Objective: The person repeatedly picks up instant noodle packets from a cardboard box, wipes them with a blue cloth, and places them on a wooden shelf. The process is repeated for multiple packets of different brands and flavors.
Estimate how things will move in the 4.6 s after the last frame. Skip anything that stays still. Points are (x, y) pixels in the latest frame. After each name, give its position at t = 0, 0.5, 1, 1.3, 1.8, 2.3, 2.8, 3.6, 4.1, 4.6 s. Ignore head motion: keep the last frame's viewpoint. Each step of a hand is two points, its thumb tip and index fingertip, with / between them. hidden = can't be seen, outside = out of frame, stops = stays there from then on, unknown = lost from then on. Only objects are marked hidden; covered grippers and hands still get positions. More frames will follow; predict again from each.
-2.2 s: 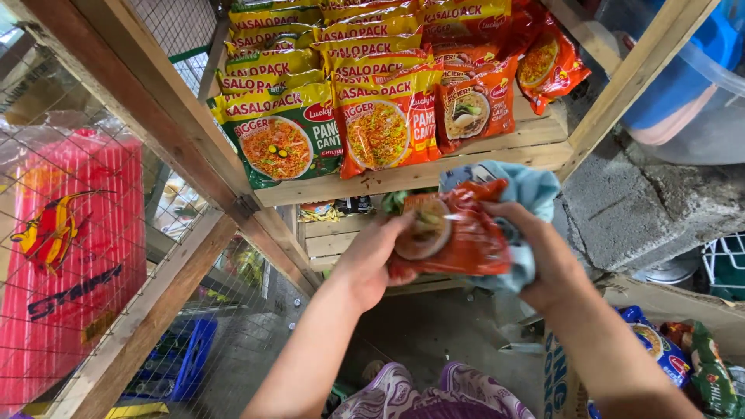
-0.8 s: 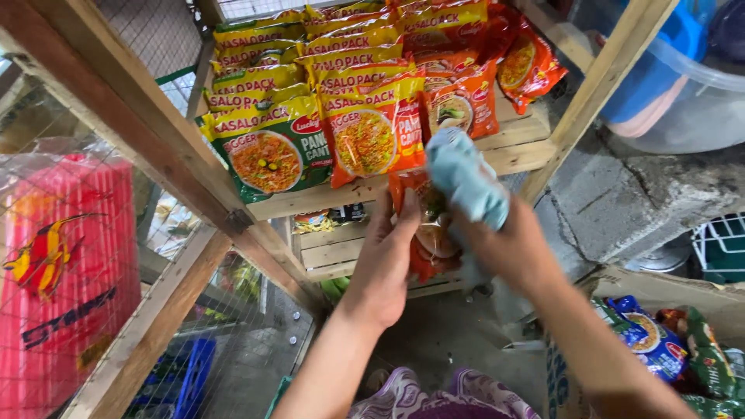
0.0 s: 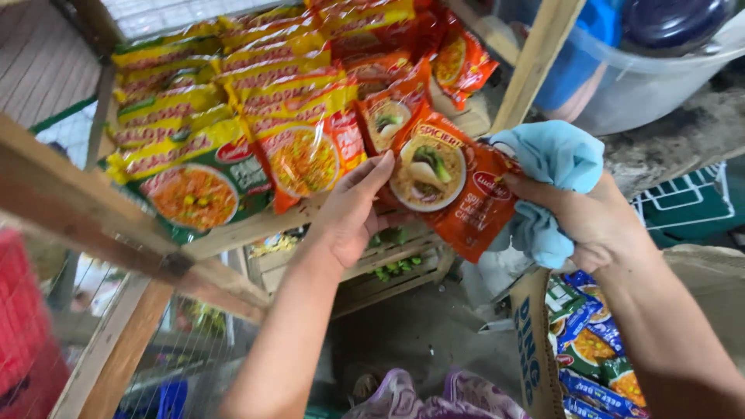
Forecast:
light blue cloth: (549, 180) (535, 91) (475, 66) (471, 65) (469, 71) (495, 116) (641, 303) outside outside outside
orange spicy noodle packet: (452, 180) (472, 79) (441, 64) (436, 62) (436, 58) (446, 73) stops
green chilimansi noodle packet: hidden hidden hidden hidden hidden hidden hidden (670, 323) (670, 323) (683, 337)
left hand: (391, 159)/(398, 167) (445, 113)/(432, 122) (426, 81)/(417, 89) (426, 82)/(424, 86) (424, 102)/(424, 102) (414, 123)/(412, 120) (557, 257)/(554, 253) (637, 292)/(636, 291) (661, 296)/(636, 291) (687, 315)/(651, 307)
right hand: (504, 178)/(499, 153) (507, 90)/(536, 81) (462, 77)/(481, 67) (459, 77)/(477, 67) (454, 65)/(476, 69) (487, 103)/(507, 106) (637, 285)/(652, 286) outside outside outside

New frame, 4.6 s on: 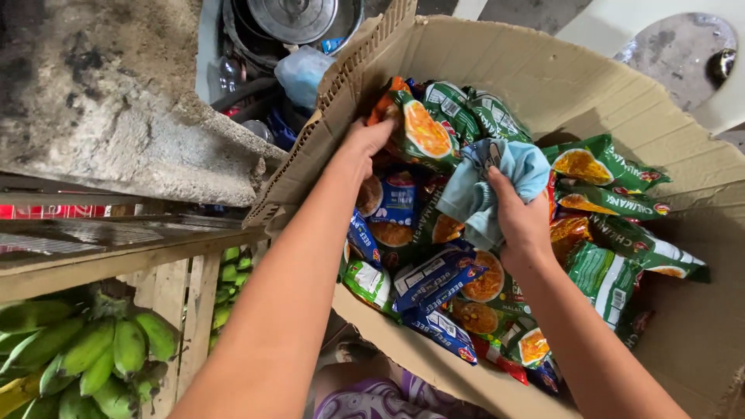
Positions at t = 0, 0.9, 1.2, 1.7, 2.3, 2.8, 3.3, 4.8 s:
light blue cloth: (495, 186) (627, 300) outside outside outside hidden hidden hidden
orange spicy noodle packet: (385, 105) outside outside outside hidden outside outside hidden
left hand: (406, 115)/(385, 125) outside/(358, 363) outside outside unknown
right hand: (481, 164)/(492, 166) (607, 331)/(578, 291) outside outside unknown

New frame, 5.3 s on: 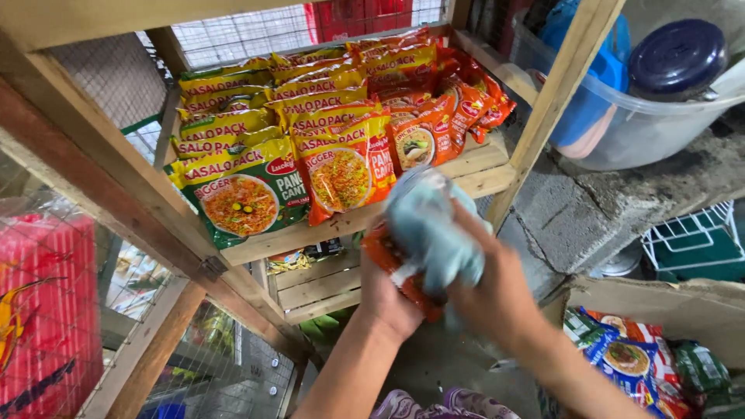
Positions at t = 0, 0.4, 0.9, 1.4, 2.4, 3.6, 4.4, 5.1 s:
light blue cloth: (433, 230) (449, 226) (575, 198) (570, 150) (570, 158) (503, 125) (521, 141) (661, 231)
orange spicy noodle packet: (398, 265) (453, 225) (522, 174) (529, 129) (525, 137) (469, 113) stops
left hand: (391, 205)/(438, 203) (418, 173)/(467, 173) (492, 151)/(476, 149) (496, 91)/(469, 103) (488, 92)/(470, 81) (434, 138)/(410, 160) (444, 152)/(408, 163) (574, 185)/(554, 186)
right hand: (441, 265)/(432, 230) (423, 275)/(446, 199) (527, 188)/(549, 182) (532, 144)/(548, 145) (541, 159)/(555, 146) (484, 123)/(505, 119) (500, 138)/(520, 135) (651, 202)/(662, 221)

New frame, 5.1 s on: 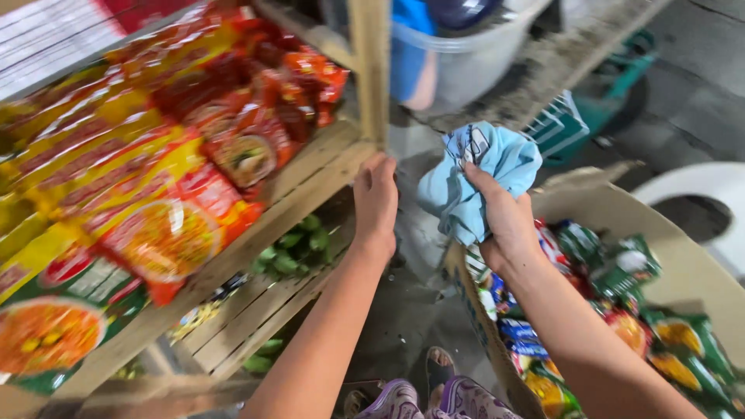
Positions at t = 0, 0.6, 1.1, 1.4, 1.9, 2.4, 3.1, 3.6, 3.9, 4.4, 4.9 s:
light blue cloth: (477, 177) (625, 291) (690, 373) outside outside (716, 390) (675, 352) (658, 326) (648, 317) (650, 314) (689, 291)
orange spicy noodle packet: (527, 242) (527, 242) (527, 242) (527, 242) (527, 242) (527, 242) (527, 242) (551, 253) (560, 254) (578, 249) (617, 225)
blue beef noodle packet: (527, 252) (527, 252) (554, 276) (544, 264) stops
left hand: (391, 159)/(383, 157) (534, 219)/(523, 218) (570, 255)/(564, 255) (632, 304)/(629, 308) (599, 352)/(608, 350) (603, 284)/(605, 288) (564, 300)/(562, 289) (538, 257)/(532, 235) (543, 257)/(530, 253) (567, 251)/(566, 252) (630, 199)/(616, 199)
right hand: (456, 157)/(479, 161) (610, 264)/(616, 277) (677, 352)/(687, 370) (712, 415)/outside outside (700, 373)/(712, 382) (663, 341)/(670, 350) (643, 312)/(650, 317) (637, 311)/(639, 312) (638, 307)/(642, 309) (678, 282)/(677, 286)

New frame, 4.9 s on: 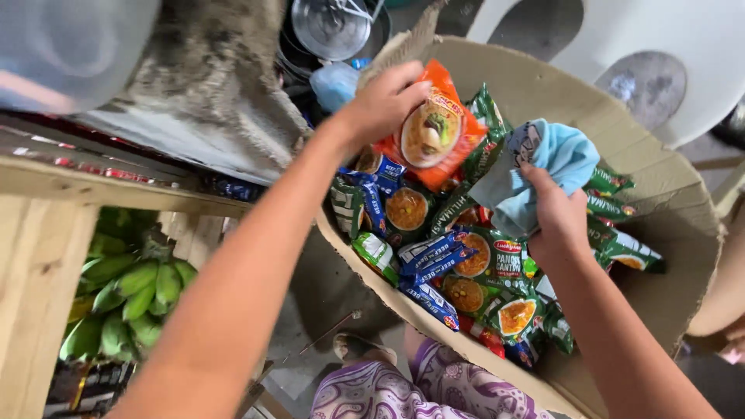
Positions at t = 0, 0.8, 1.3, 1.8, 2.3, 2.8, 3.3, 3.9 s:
light blue cloth: (538, 169) (189, 383) outside outside outside outside outside hidden
orange spicy noodle packet: (433, 128) (192, 399) outside outside outside outside outside outside
left hand: (430, 87)/(419, 89) (155, 372)/(230, 334) outside outside outside outside outside outside
right hand: (523, 165)/(526, 164) (191, 415)/(197, 392) outside outside outside outside outside unknown

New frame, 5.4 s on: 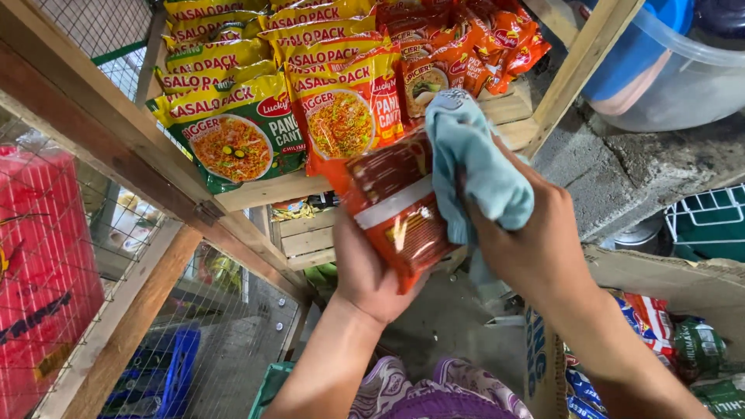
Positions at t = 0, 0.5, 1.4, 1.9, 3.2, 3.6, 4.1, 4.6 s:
light blue cloth: (475, 169) (415, 186) (517, 204) (437, 199) (556, 151) (528, 89) (480, 79) (484, 76)
orange spicy noodle packet: (396, 207) (420, 206) (454, 205) (482, 180) (461, 178) (453, 115) (430, 102) (432, 95)
left hand: (375, 177)/(420, 162) (373, 178)/(414, 169) (420, 189)/(443, 200) (418, 187)/(417, 164) (424, 159)/(435, 152) (440, 125)/(414, 118) (460, 119)/(426, 91) (446, 118)/(422, 80)
right hand: (485, 219)/(476, 131) (438, 247)/(404, 148) (486, 182)/(497, 177) (461, 244)/(448, 184) (526, 170)/(529, 147) (487, 98)/(522, 79) (476, 87)/(490, 66) (481, 88)/(493, 69)

